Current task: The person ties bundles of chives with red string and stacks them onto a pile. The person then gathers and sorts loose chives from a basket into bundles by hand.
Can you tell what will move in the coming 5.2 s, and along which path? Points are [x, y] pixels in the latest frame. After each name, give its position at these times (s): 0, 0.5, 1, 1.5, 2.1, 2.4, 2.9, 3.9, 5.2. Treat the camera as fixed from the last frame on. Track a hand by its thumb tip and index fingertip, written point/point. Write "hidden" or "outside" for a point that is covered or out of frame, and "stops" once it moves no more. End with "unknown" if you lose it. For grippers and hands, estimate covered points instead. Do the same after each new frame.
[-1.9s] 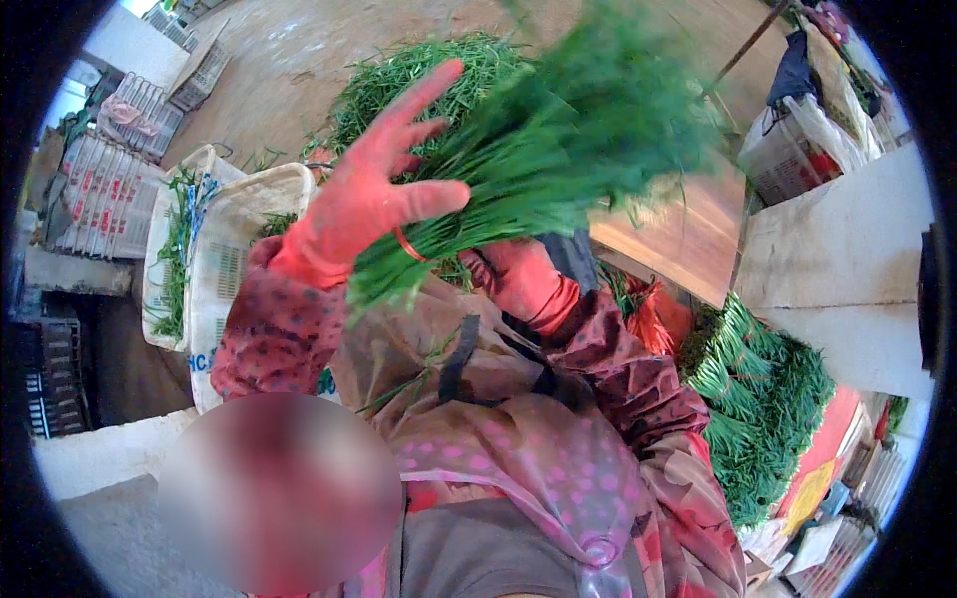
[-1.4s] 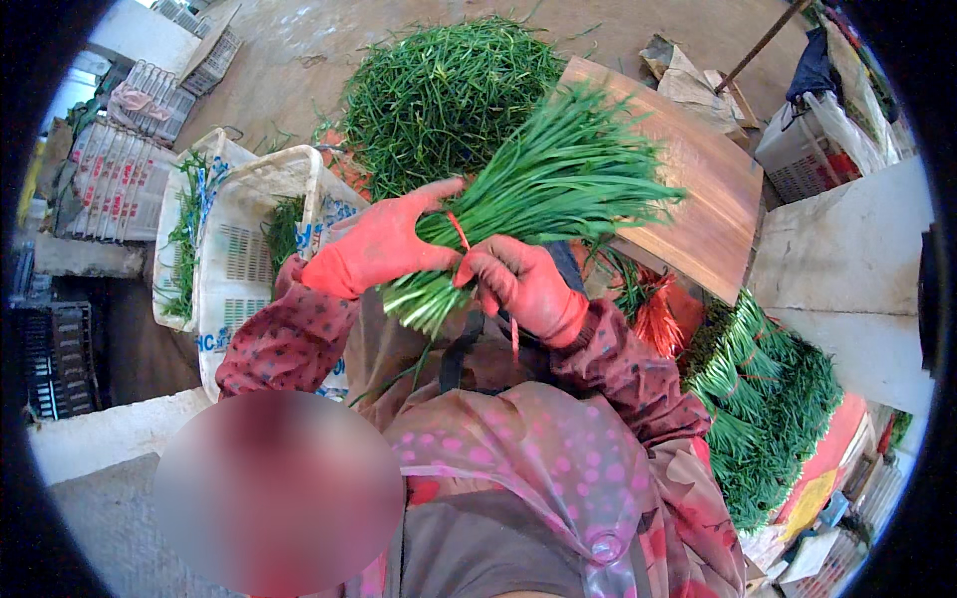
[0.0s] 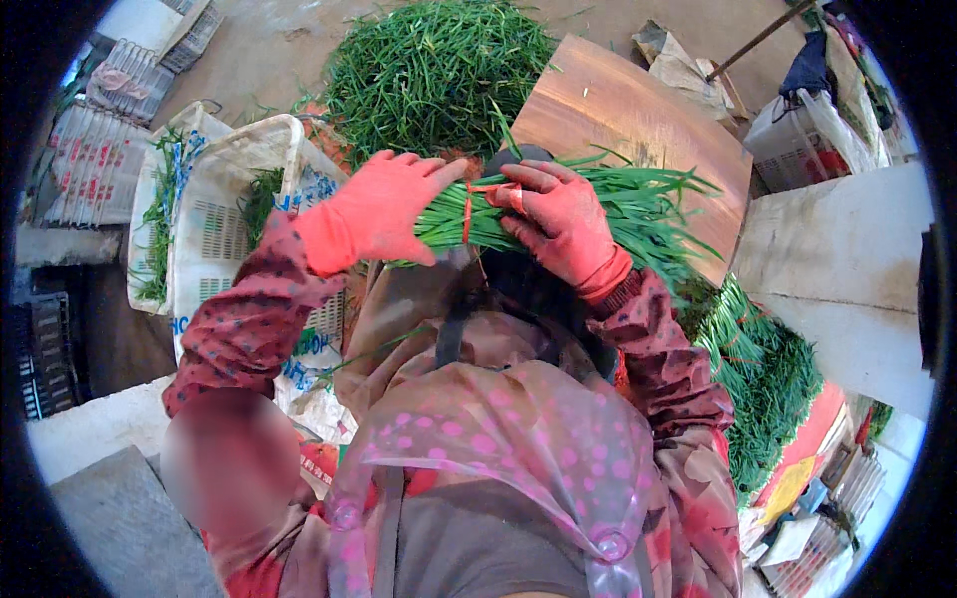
chive bundle tied with red string: [541, 212] [528, 211] [528, 208] [516, 210] [522, 212] [522, 210] [534, 209] [495, 178] [314, 169]
left hand: [430, 239]/[464, 161] [451, 234]/[443, 212] [432, 211]/[427, 200] [256, 130]/[235, 119] [402, 186]/[417, 158] [357, 150]/[364, 138] [458, 230]/[483, 148] [404, 232]/[437, 160] [219, 145]/[267, 111]
right hand: [507, 218]/[497, 196] [512, 200]/[511, 189] [516, 223]/[524, 167] [517, 229]/[528, 169] [526, 230]/[538, 173] [529, 237]/[541, 171] [532, 238]/[523, 167] [759, 189]/[756, 173] [534, 262]/[530, 252]

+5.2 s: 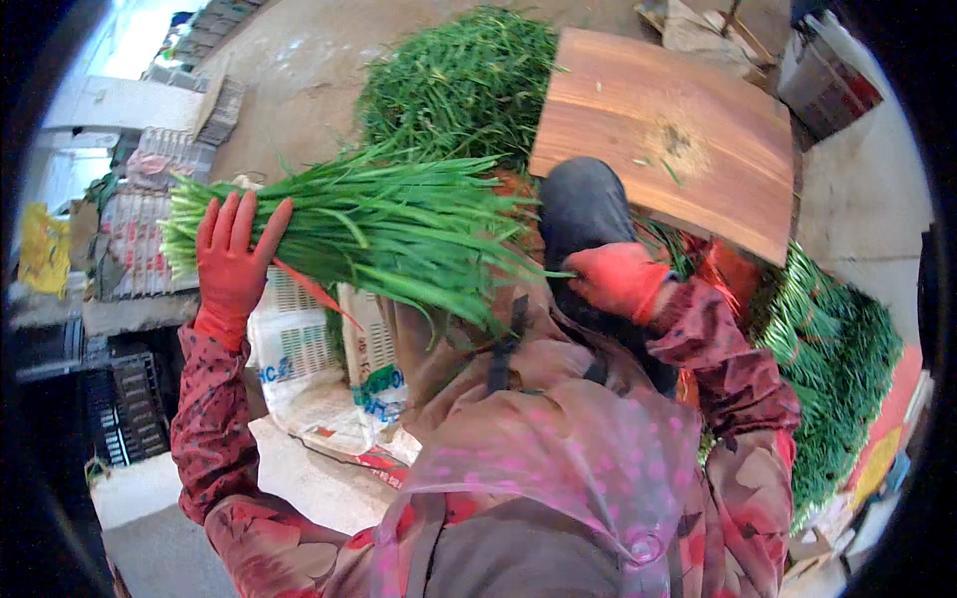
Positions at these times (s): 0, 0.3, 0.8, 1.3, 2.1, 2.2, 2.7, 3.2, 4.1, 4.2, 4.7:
chive bundle tied with red string: [351, 232] [330, 201] [298, 184] [349, 204] [708, 258] [737, 305] [758, 495] stops
left hand: [256, 236]/[287, 200] [259, 202]/[296, 166] [212, 181]/[235, 133] [269, 166]/[298, 137] [731, 183]/[778, 214] [759, 155]/[835, 190] [620, 122]/[649, 107] [577, 157]/[594, 134] [606, 218]/[627, 200] [595, 216]/[615, 198] [589, 215]/[607, 194]
right hand: [575, 281]/[572, 270] [443, 185]/[430, 79] [535, 235]/[534, 225] [460, 234]/[466, 227] [714, 306]/[722, 254] [749, 349]/[755, 314] [767, 513]/[768, 516] [763, 449]/[767, 455] [706, 291]/[700, 297] [704, 279]/[701, 295] [706, 298]/[702, 300]

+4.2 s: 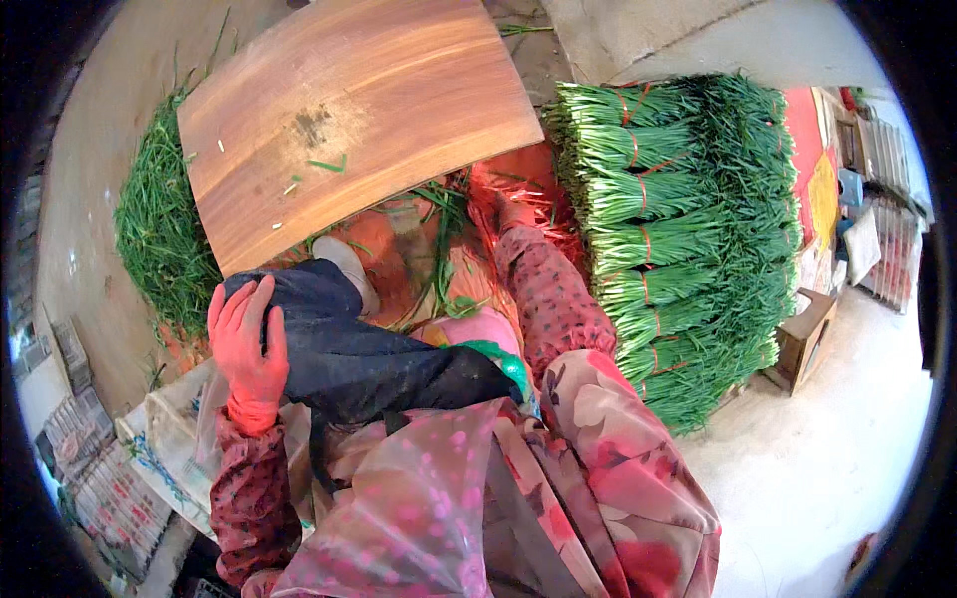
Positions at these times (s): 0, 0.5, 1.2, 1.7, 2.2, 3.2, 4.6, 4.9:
red string: hidden hidden [557, 189] [385, 147] [344, 53] hidden hidden hidden
small handful of chive scraps: hidden hidden hidden hidden hidden hidden [256, 407] [284, 395]
left hand: [273, 306]/[271, 274] [265, 314]/[259, 284] [260, 318]/[255, 289] [209, 557]/[185, 538] outside [257, 480]/[251, 480] [251, 398]/[229, 399] [299, 399]/[292, 392]
right hand: [495, 190]/[508, 203] [517, 199]/[515, 204] [524, 198]/[526, 206] [396, 173]/[405, 180] [358, 81]/[385, 75] [171, 411]/[169, 409] stops

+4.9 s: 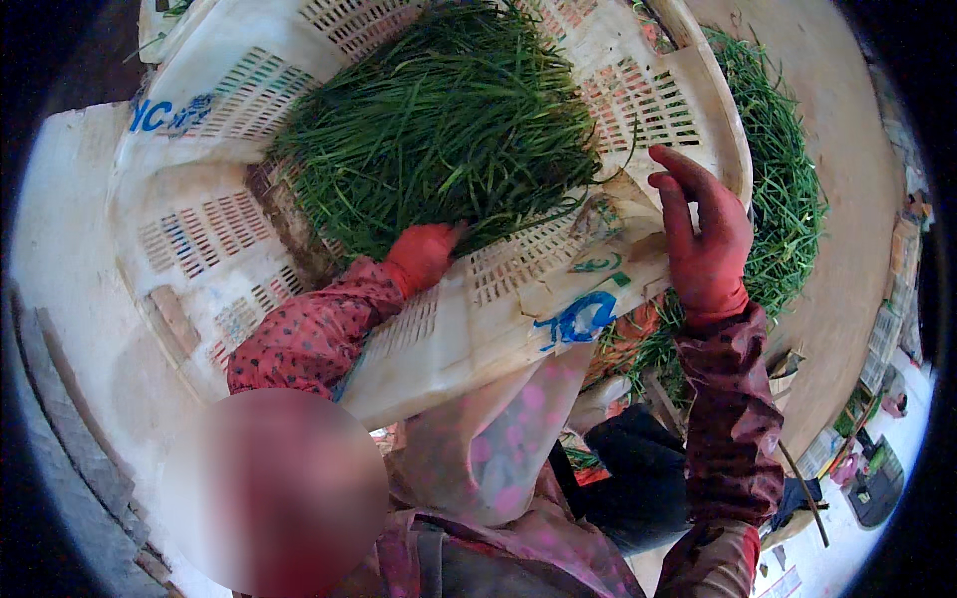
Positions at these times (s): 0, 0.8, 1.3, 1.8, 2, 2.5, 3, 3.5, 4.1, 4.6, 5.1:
small handful of chive scraps: [456, 221] [387, 136] [855, 423] hidden hidden hidden hidden hidden hidden hidden hidden
bunch of loose chives: hidden hidden hidden [490, 155] [484, 149] [506, 158] [486, 147] [463, 132] [434, 150] [406, 159] [422, 145]
left hand: [451, 258]/[455, 233] [394, 179]/[393, 213] unknown
right hand: [662, 179]/[660, 154] [642, 174]/[640, 157] [643, 186]/[645, 151] [642, 192]/[645, 160] [642, 193]/[643, 161] [638, 190]/[641, 164] [549, 189]/[564, 164] [441, 82]/[463, 55] [415, 140]/[426, 80] [396, 168]/[395, 92] [431, 89]/[446, 51]

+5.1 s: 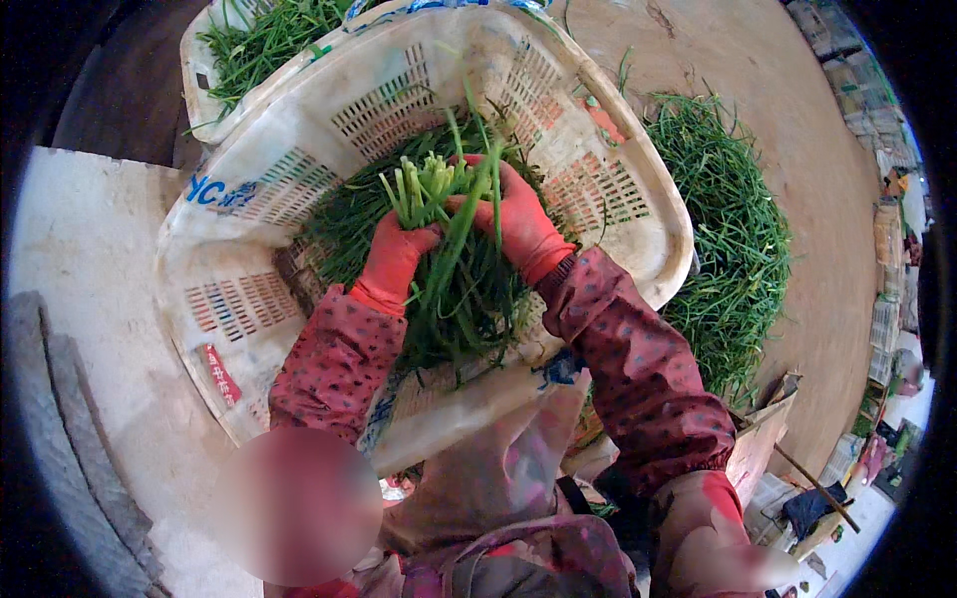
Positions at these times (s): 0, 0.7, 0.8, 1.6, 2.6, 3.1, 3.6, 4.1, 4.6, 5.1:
bunch of loose chives: [446, 239] [693, 251] [714, 263] [661, 404] [620, 385] [632, 393] [649, 501] [517, 522] [476, 534] [492, 528]
left hand: [442, 227]/[441, 199] [426, 239]/[409, 228] [440, 208]/[423, 198] [642, 467]/[656, 466] [593, 409]/[603, 377] [614, 442]/[598, 448] [646, 496]/[643, 475] [471, 597]/[463, 582] outside/[450, 572] [446, 594]/[443, 559]
right hand: [450, 196]/[459, 163] [828, 232]/[817, 203] [845, 261]/[838, 233] [690, 490]/[699, 439] [591, 433]/[597, 399] [616, 391]/[621, 378] [589, 570]/[619, 544] [618, 391]/[598, 374] [531, 475]/[550, 438] [541, 468]/[554, 435]

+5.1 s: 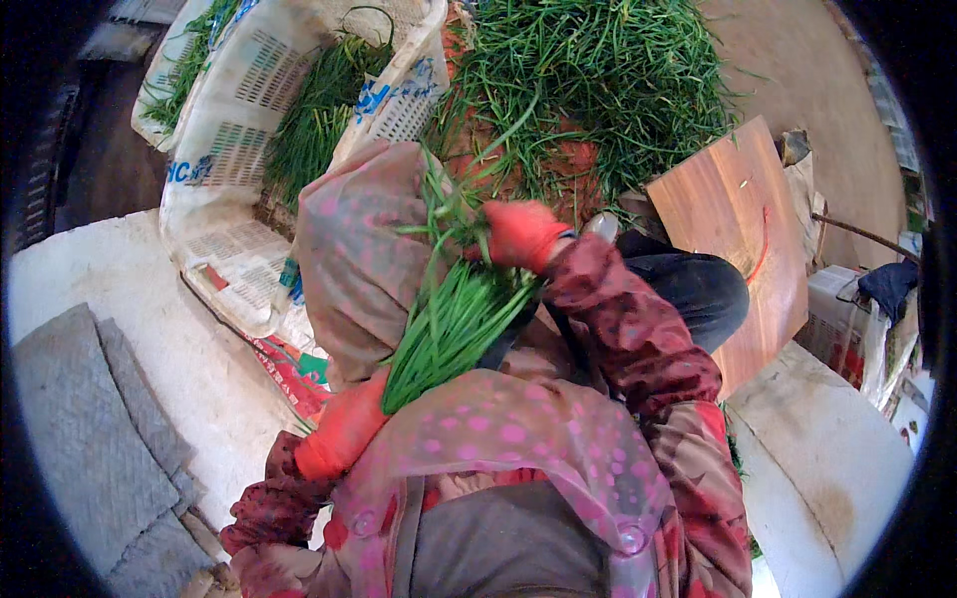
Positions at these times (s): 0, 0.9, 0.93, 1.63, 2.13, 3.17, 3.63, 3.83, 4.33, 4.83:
bunch of loose chives: [446, 321] [456, 336] [454, 337] [458, 319] [397, 273] [386, 266] [394, 272] [399, 280] [404, 276] [409, 276]
left hand: [407, 409]/[398, 365] [372, 395]/[394, 349] [373, 391]/[397, 346] [390, 404]/[381, 354] [353, 382]/[356, 366] [341, 358]/[338, 343] [348, 364]/[348, 337] stops
right hand: [476, 243]/[485, 214] [563, 178]/[568, 170] [536, 184]/[536, 171] [525, 229]/[522, 239] [512, 188]/[485, 189] [547, 220]/[534, 220] [494, 220]/[511, 214] [535, 173]/[545, 158] [539, 138]/[542, 140] [531, 134]/[545, 136]

